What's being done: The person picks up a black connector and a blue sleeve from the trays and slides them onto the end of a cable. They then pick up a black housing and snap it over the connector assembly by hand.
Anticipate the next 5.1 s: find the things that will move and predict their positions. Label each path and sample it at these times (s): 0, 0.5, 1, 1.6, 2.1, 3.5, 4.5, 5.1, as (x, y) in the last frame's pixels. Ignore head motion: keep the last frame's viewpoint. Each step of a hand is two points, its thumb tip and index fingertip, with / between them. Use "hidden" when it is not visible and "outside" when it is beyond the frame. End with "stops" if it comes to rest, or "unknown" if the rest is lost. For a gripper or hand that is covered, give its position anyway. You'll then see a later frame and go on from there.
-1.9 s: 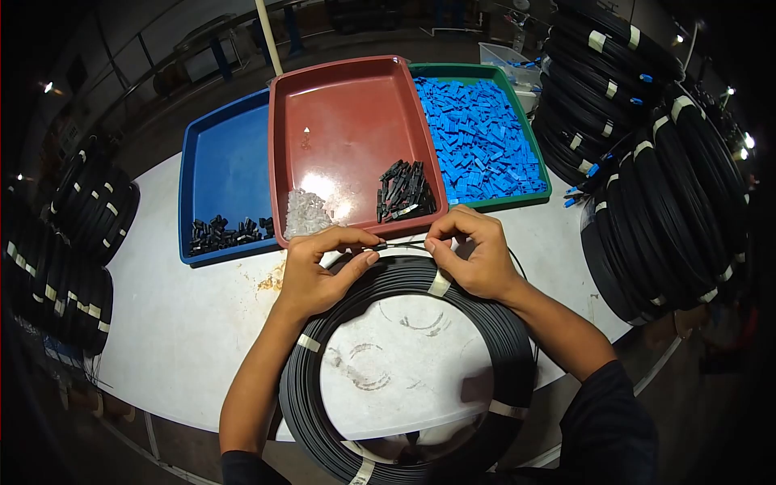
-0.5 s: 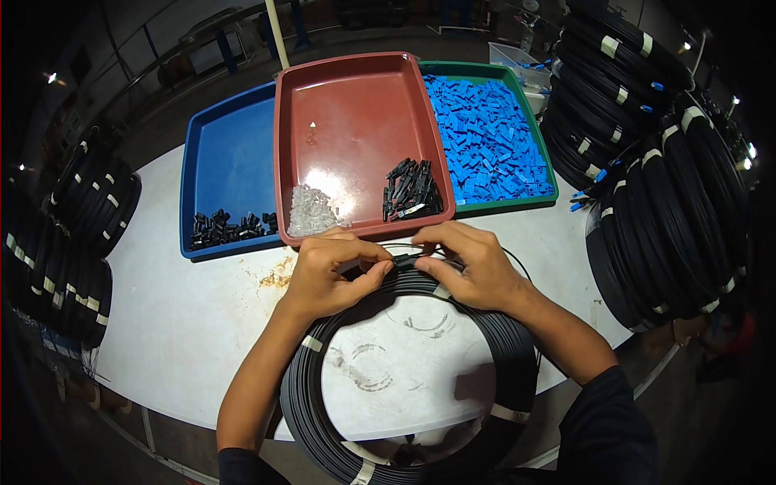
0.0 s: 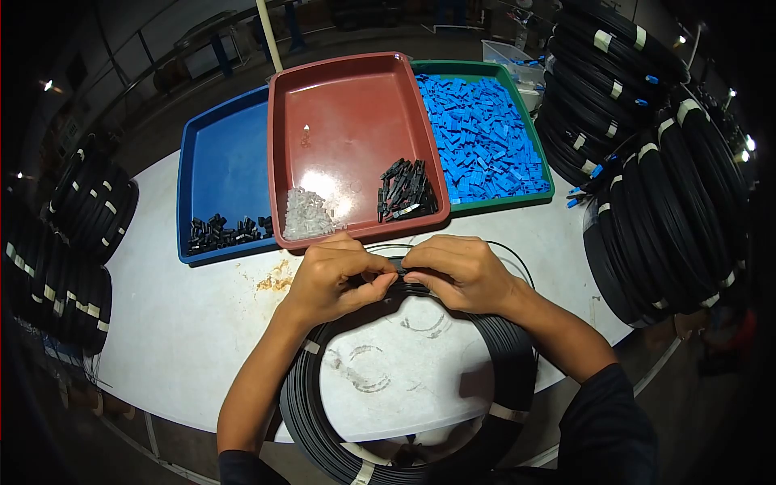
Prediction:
long black connector body: hidden hidden hidden hidden (384, 176) (374, 256) (379, 274) (390, 275)
left hand: (391, 279)/(388, 272) (391, 281)/(386, 274) (343, 222)/(346, 215) (389, 186)/(378, 181) (384, 168)/(384, 173) (376, 272)/(369, 233) (385, 281)/(382, 265) (392, 286)/(391, 264)

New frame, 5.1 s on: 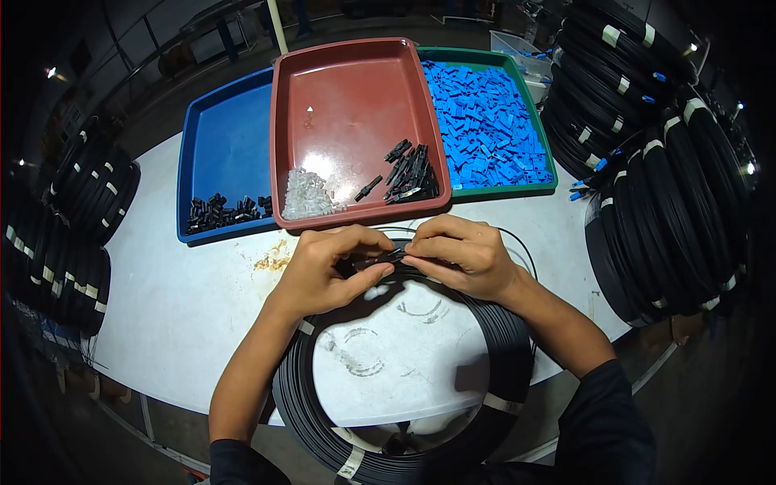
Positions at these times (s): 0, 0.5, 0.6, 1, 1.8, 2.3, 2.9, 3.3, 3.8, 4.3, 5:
long black connector body: (388, 256) (392, 247) (392, 245) (396, 242) (398, 248) (400, 255) stops
left hand: (389, 267)/(389, 245) (384, 262)/(385, 244) (380, 258)/(379, 240) (378, 254)/(376, 238) (389, 265)/(387, 242) (385, 268)/(387, 252) (385, 262)/(377, 250) (388, 262)/(386, 248) (384, 275)/(391, 264) stops
right hand: (410, 262)/(415, 251) (408, 263)/(411, 245) (411, 255)/(412, 234) (421, 247)/(418, 234) (414, 256)/(415, 243) (415, 260)/(419, 248) (413, 257)/(419, 244) (412, 259)/(418, 246) stops

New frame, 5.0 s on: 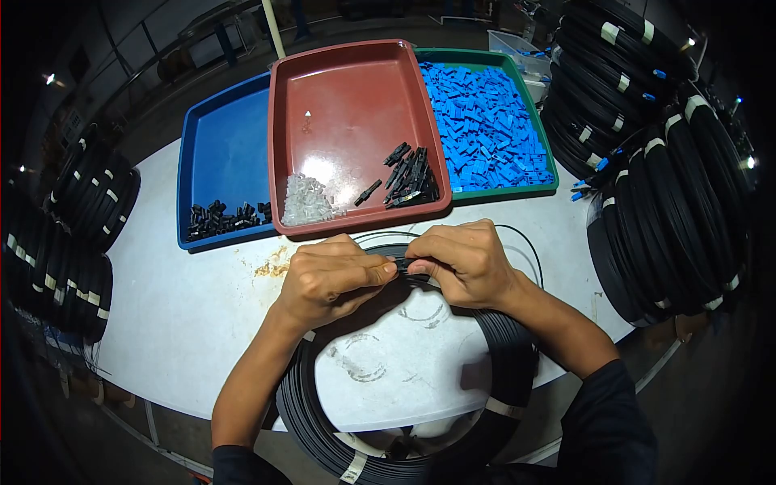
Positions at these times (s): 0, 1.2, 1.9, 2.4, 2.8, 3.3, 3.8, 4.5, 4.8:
coil of black cable: (404, 367) (402, 368) (395, 367) (395, 366) (391, 357) (384, 351) (391, 364) (400, 377) (396, 377)
small clear plastic cap: hidden hidden hidden hidden hidden hidden (310, 195) (373, 253) (375, 256)
left hand: (389, 280)/(392, 273) (380, 267)/(379, 252) (386, 276)/(376, 262) (299, 193)/(306, 184) (323, 201)/(330, 193) (323, 200)/(326, 191) (307, 200)/(306, 190) (362, 264)/(363, 251) (360, 267)/(365, 257)
right hand: (411, 269)/(417, 256) (429, 267)/(396, 256) (422, 274)/(398, 263) (428, 267)/(403, 259) (430, 268)/(401, 258) (432, 266)/(403, 257) (418, 254)/(411, 242) (420, 257)/(413, 242) (417, 261)/(408, 243)

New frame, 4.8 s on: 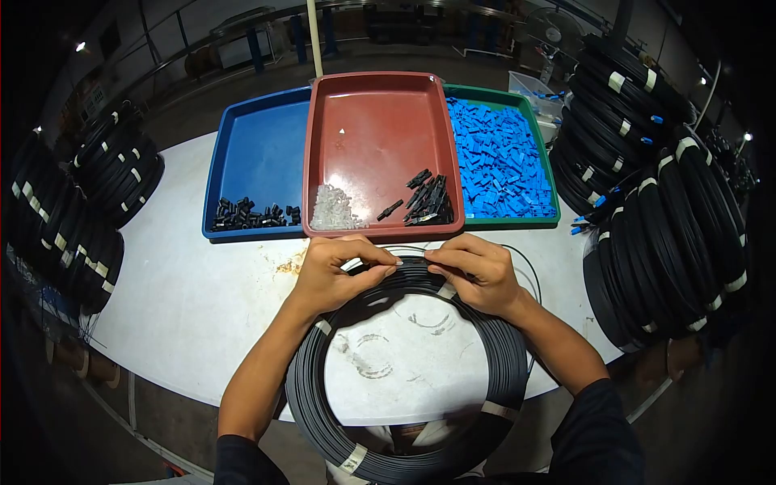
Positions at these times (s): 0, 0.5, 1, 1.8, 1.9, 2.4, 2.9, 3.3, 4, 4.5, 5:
coil of black cable: (406, 370) (407, 369) (407, 368) (407, 368) (407, 368) (408, 369) (410, 368) (411, 368) (410, 368) (426, 368) (441, 348)
long black connector body: (421, 261) (420, 262) (417, 264) (416, 267) (417, 267) (414, 282) (414, 286) (413, 286) (412, 286) (421, 272) (418, 285)
small clear plastic cap: (398, 262) (397, 263) (397, 265) (398, 272) (398, 272) (396, 288) (394, 293) (393, 294) (392, 292) (396, 292) (400, 292)
left hand: (384, 271)/(390, 261) (386, 271)/(391, 263) (387, 271)/(391, 254) (394, 278)/(401, 251) (393, 278)/(400, 251) (402, 297)/(400, 277) (397, 296)/(398, 286) (398, 297)/(394, 287) (387, 288)/(390, 289) (389, 246)/(392, 227) (473, 215)/(478, 208)
right hand: (433, 269)/(428, 252) (432, 271)/(430, 256) (431, 276)/(430, 260) (434, 278)/(431, 266) (431, 273)/(431, 259) (429, 284)/(432, 269) (426, 289)/(433, 277) (426, 289)/(433, 280) (426, 289)/(432, 280) (428, 284)/(432, 273) (426, 293)/(432, 282)

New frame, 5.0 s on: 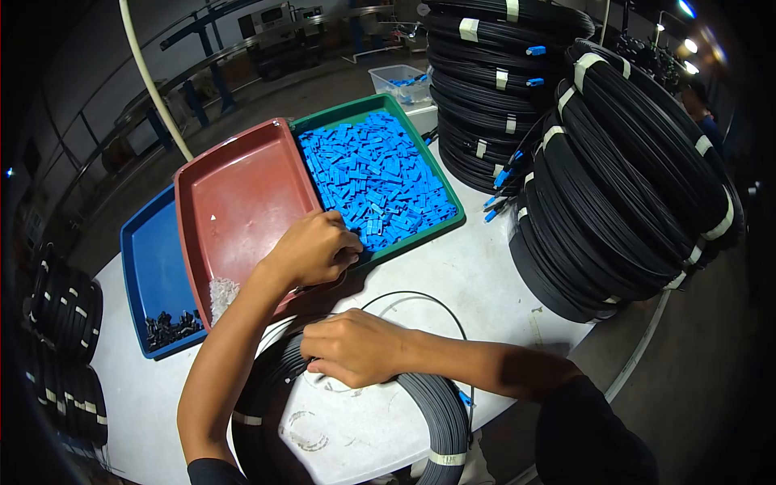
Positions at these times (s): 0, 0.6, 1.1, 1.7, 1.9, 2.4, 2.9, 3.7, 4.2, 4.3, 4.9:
coil of black cable: (349, 418) (354, 413) (356, 410) (346, 419) (337, 426) (331, 446) (323, 445) stops
long black connector body: (303, 366) (300, 367) (300, 367) (298, 367) (303, 363) (289, 353) (284, 356) (288, 366) (288, 364) (287, 363) (291, 348)
small clear plastic cap: (287, 380) (286, 377) (286, 376) (285, 376) (282, 371) (274, 357) (270, 359) hidden hidden hidden (279, 352)
blue connector sleeve: hidden hidden hidden (365, 196) (320, 222) (244, 353) (260, 360) hidden hidden hidden (250, 354)
left hand: (350, 261)/(353, 251) (384, 243)/(393, 233) (392, 229)/(401, 219) (364, 209)/(364, 194) (322, 229)/(326, 211) (256, 361)/(253, 350) (274, 365)/(268, 354) unknown
right hand: (314, 371)/(317, 357) (312, 370)/(315, 357) (315, 369)/(315, 355) (315, 369)/(315, 355) (314, 367)/(315, 354) (308, 358)/(305, 345) (308, 365)/(293, 355) (313, 375)/(288, 370) (314, 375)/(285, 369) (313, 374)/(286, 368) (312, 349)/(300, 343)

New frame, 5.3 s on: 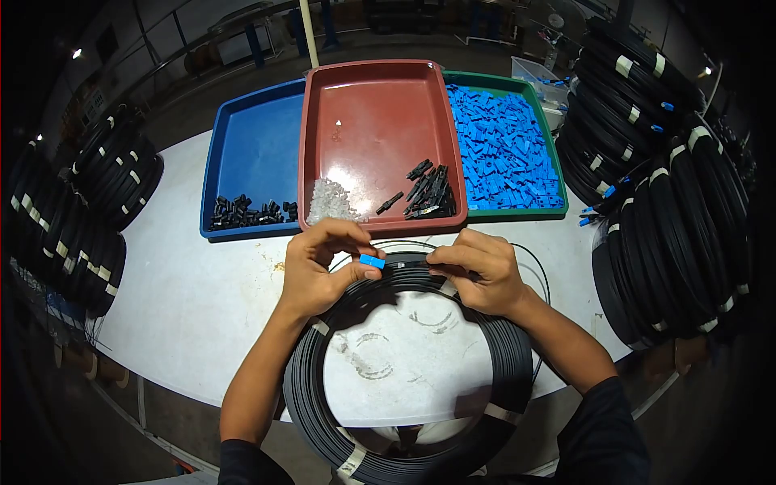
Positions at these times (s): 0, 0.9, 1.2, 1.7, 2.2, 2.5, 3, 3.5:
blue connector sleeve: (372, 262) (385, 267) (391, 271) (393, 267) (396, 276) stops
left hand: (380, 268)/(366, 249) (385, 279)/(370, 260) (394, 285)/(377, 265) (397, 275)/(391, 259) (399, 285)/(397, 267) (400, 290)/(396, 272) (401, 288)/(392, 278) (397, 284)/(390, 275)
right hand: (437, 270)/(435, 260) (433, 275)/(431, 262) (428, 280)/(428, 264) (424, 275)/(432, 259) (426, 274)/(428, 263) (427, 277)/(430, 268) (428, 275)/(431, 268) (423, 280)/(429, 269)

